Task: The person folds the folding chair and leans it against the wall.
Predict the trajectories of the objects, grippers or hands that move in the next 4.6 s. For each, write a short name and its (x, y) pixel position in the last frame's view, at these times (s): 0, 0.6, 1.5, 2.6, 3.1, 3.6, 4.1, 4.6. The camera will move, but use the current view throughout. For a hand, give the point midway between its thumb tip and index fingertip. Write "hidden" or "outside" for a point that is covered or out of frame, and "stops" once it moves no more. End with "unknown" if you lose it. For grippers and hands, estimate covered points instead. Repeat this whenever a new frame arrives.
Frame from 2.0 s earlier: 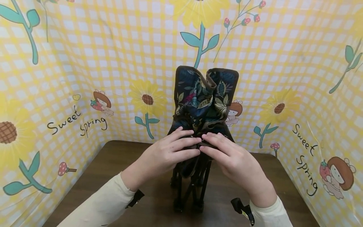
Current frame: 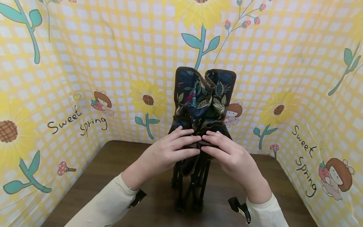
left hand: (187, 150) (186, 155) (177, 156) (159, 155) (165, 161) (164, 162) (164, 167) (167, 174)
right hand: (200, 148) (199, 153) (204, 156) (215, 160) (221, 162) (224, 160) (228, 160) (219, 167)

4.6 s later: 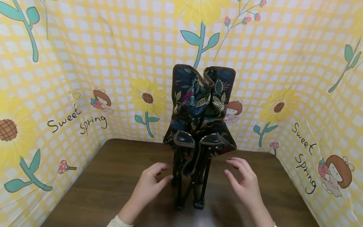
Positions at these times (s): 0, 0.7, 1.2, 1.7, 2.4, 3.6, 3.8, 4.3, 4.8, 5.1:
left hand: (167, 172) (170, 176) (173, 177) (174, 179) (175, 182) stops
right hand: (219, 165) (208, 172) (204, 175) (202, 175) (198, 180) (198, 181) stops

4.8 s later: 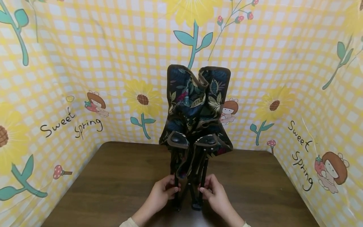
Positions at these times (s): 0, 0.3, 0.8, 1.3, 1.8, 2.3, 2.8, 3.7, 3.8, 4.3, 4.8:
dark floral folding chair: (195, 127) (195, 126) (195, 126) (195, 125) (195, 124) (195, 123) (195, 122) (195, 120) stops
left hand: (173, 183) (173, 184) (173, 183) (174, 181) (174, 179) (174, 178) (173, 177) (173, 173) (173, 173) stops
right hand: (195, 184) (195, 184) (195, 184) (195, 184) (194, 182) (194, 181) (194, 180) (191, 176) stops

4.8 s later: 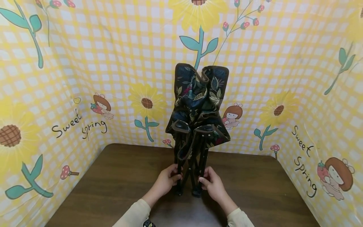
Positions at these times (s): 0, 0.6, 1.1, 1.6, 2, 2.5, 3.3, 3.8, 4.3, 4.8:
dark floral folding chair: (197, 120) (196, 119) (196, 118) (195, 117) (195, 116) (196, 115) (195, 114) stops
left hand: (176, 171) (176, 172) (176, 170) (176, 168) (175, 166) (175, 166) (175, 163) stops
right hand: (194, 175) (194, 175) (193, 174) (193, 172) (192, 171) (192, 170) (192, 167) stops

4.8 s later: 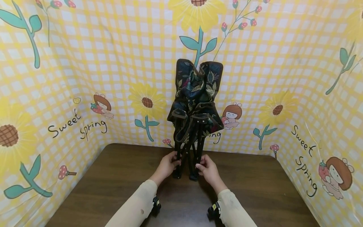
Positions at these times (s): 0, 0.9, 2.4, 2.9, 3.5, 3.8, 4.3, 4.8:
left hand: (175, 158) (175, 156) (175, 153) (175, 152) stops
right hand: (192, 162) (191, 160) (191, 156) (191, 155) stops

